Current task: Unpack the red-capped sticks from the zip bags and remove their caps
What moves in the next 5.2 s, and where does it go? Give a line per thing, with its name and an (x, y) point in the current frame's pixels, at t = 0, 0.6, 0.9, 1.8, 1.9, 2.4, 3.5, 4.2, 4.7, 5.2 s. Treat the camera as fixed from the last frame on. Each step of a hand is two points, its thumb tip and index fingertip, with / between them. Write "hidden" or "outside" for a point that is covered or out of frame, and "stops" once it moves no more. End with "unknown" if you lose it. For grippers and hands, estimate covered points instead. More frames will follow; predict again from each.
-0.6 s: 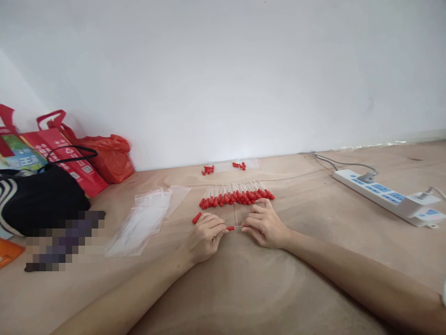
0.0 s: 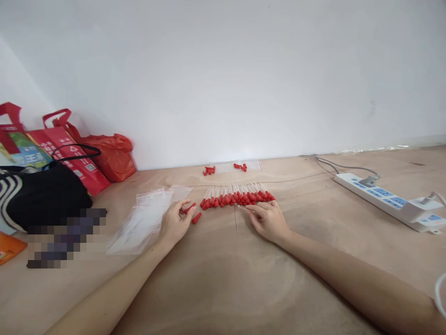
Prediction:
red rubber cap: (190, 207) (195, 216) stops
clear glass stick: (245, 208) (236, 216) (235, 220) (237, 217) (237, 217) hidden hidden hidden hidden hidden
red rubber cap: (203, 203) (203, 203) (203, 203) (199, 201) (195, 194) (227, 224) (213, 224) (193, 215) stops
clear glass stick: hidden hidden (206, 192) (206, 191) (200, 182) (238, 221) (246, 220) (239, 215) (239, 220) hidden
left hand: (195, 208)/(191, 203) (207, 217)/(200, 217) (202, 212)/(199, 219) (201, 198)/(199, 204) (197, 196)/(196, 201) (225, 227)/(225, 228) (213, 225)/(216, 227) (197, 210)/(193, 213) (195, 209)/(193, 212) (213, 210)/(212, 206)
right hand: (250, 213)/(245, 211) (238, 220)/(238, 213) (232, 234)/(234, 210) (249, 212)/(245, 211) (249, 212)/(245, 208) (242, 229)/(235, 218) (250, 223)/(248, 224) (243, 220)/(242, 216) (242, 238)/(240, 213) (242, 232)/(239, 213)

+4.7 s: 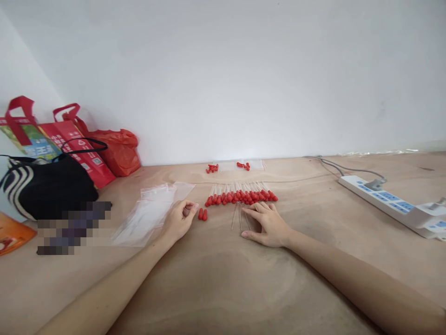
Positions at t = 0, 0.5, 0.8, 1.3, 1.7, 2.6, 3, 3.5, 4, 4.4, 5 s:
red rubber cap: hidden hidden hidden (213, 201) (230, 222) (232, 228) (229, 229) (188, 197) (189, 211) (193, 215) (193, 215)
clear glass stick: hidden hidden hidden (225, 191) (242, 220) (242, 227) (241, 229) (251, 208) (246, 214) (243, 216) hidden
red rubber cap: (206, 215) (206, 215) (206, 215) (206, 215) (206, 215) (206, 215) (206, 215) (206, 215) (206, 215) (214, 212) (220, 207)
left hand: (198, 205)/(195, 208) (215, 206)/(214, 203) (233, 202)/(230, 197) (215, 205)/(219, 202) (221, 226)/(228, 225) (228, 228)/(230, 232) (225, 228)/(227, 232) (189, 202)/(192, 195) (195, 209)/(193, 211) (193, 206)/(191, 216) (209, 205)/(205, 203)
right hand: (243, 235)/(242, 211) (243, 229)/(241, 211) (243, 229)/(240, 210) (248, 217)/(246, 200) (244, 226)/(238, 216) (246, 228)/(245, 229) (248, 227)/(248, 229) (258, 213)/(252, 211) (250, 212)/(248, 214) (241, 222)/(244, 214) (251, 215)/(250, 214)

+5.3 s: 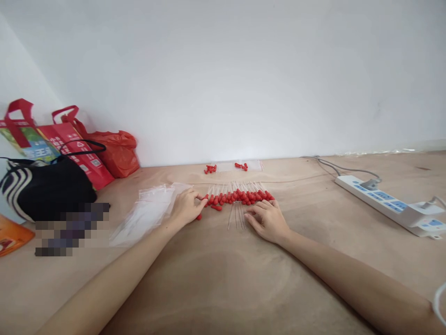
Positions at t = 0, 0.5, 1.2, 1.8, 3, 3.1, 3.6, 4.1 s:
red rubber cap: (206, 197) (224, 223) (227, 224) (228, 228) (186, 213) stops
clear glass stick: (210, 189) (238, 219) (239, 224) (238, 227) (239, 211) (239, 212) hidden hidden
left hand: (206, 199)/(203, 201) (218, 227)/(220, 223) (229, 227)/(232, 221) (226, 227)/(228, 231) (191, 207)/(189, 211) (191, 207)/(189, 210) (201, 214)/(199, 211) (225, 227)/(224, 222)
right hand: (248, 215)/(247, 215) (243, 222)/(239, 206) (241, 225)/(240, 223) (243, 228)/(244, 229) (239, 212)/(240, 216) (239, 212)/(239, 216) (227, 232)/(232, 215) (235, 239)/(236, 211)

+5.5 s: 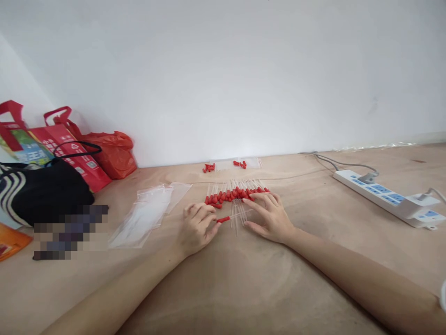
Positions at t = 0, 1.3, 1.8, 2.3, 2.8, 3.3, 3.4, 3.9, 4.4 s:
red rubber cap: (223, 220) (211, 223) (179, 208) (182, 212) stops
clear glass stick: (239, 214) (251, 216) (244, 211) (243, 214) hidden hidden hidden hidden hidden
red rubber cap: hidden hidden hidden hidden hidden hidden (212, 200) (208, 194) (226, 222)
clear glass stick: hidden hidden hidden hidden hidden hidden hidden (212, 184) (239, 221)
left hand: (218, 220)/(216, 221) (213, 224)/(216, 225) (181, 209)/(178, 205) (186, 207)/(183, 207) (233, 240)/(221, 226) (230, 210)/(224, 211) (223, 203)/(217, 202) (209, 196)/(206, 200) (222, 225)/(222, 223)
right hand: (248, 222)/(245, 202) (253, 219)/(250, 219) (248, 209)/(242, 206) (234, 227)/(236, 210) (244, 211)/(244, 210) (247, 210)/(247, 210) (248, 211)/(247, 210) (248, 210)/(246, 206) (241, 224)/(238, 216)

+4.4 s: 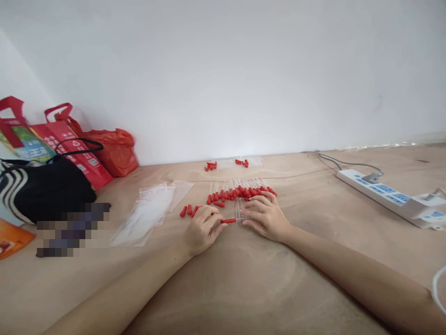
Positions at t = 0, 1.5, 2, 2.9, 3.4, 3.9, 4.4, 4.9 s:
red rubber cap: (229, 221) (229, 231) (183, 204) hidden hidden hidden hidden hidden
clear glass stick: (242, 220) (241, 230) (252, 204) (245, 210) hidden hidden hidden hidden
red rubber cap: hidden hidden hidden hidden (230, 191) (224, 215) (230, 220) (233, 225)
clear glass stick: hidden hidden hidden hidden hidden (237, 203) (243, 218) (243, 224)
left hand: (224, 223)/(224, 222) (220, 230)/(226, 233) (185, 204)/(185, 197) (222, 202)/(218, 199) (234, 189)/(230, 193) (219, 221)/(220, 219) (233, 226)/(235, 216) (229, 225)/(232, 228)
right hand: (244, 223)/(240, 214) (250, 227)/(246, 225) (259, 208)/(252, 204) (242, 215)/(243, 206) (253, 202)/(251, 203) (247, 219)/(243, 201) (247, 220)/(241, 217) (248, 224)/(245, 224)

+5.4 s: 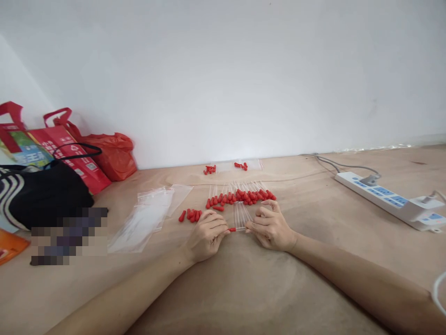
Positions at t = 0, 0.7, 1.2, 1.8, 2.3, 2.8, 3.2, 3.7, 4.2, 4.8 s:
red rubber cap: (232, 230) (186, 202) (186, 214) hidden hidden hidden hidden hidden hidden hidden
clear glass stick: (244, 229) (250, 208) (244, 216) hidden hidden hidden hidden hidden hidden hidden
red rubber cap: hidden hidden hidden (218, 199) (216, 197) (232, 226) (234, 224) (233, 228) (194, 201) (189, 212)
clear glass stick: hidden hidden hidden hidden (227, 185) (244, 224) (243, 224) (244, 228) (248, 212) (243, 215)
left hand: (230, 230)/(232, 235) (188, 205)/(189, 195) (189, 209)/(185, 209) (225, 203)/(220, 200) (215, 201)/(214, 202) (225, 229)/(227, 229) (236, 227)/(239, 222) (229, 228)/(232, 230) (194, 205)/(197, 197) (195, 208)/(189, 204)
right hand: (248, 229)/(246, 229) (257, 212)/(252, 211) (238, 222)/(240, 213) (251, 213)/(250, 209) (255, 210)/(252, 204) (247, 225)/(243, 220) (247, 226)/(245, 224) (251, 228)/(249, 229) (252, 213)/(245, 209) (237, 222)/(238, 212)

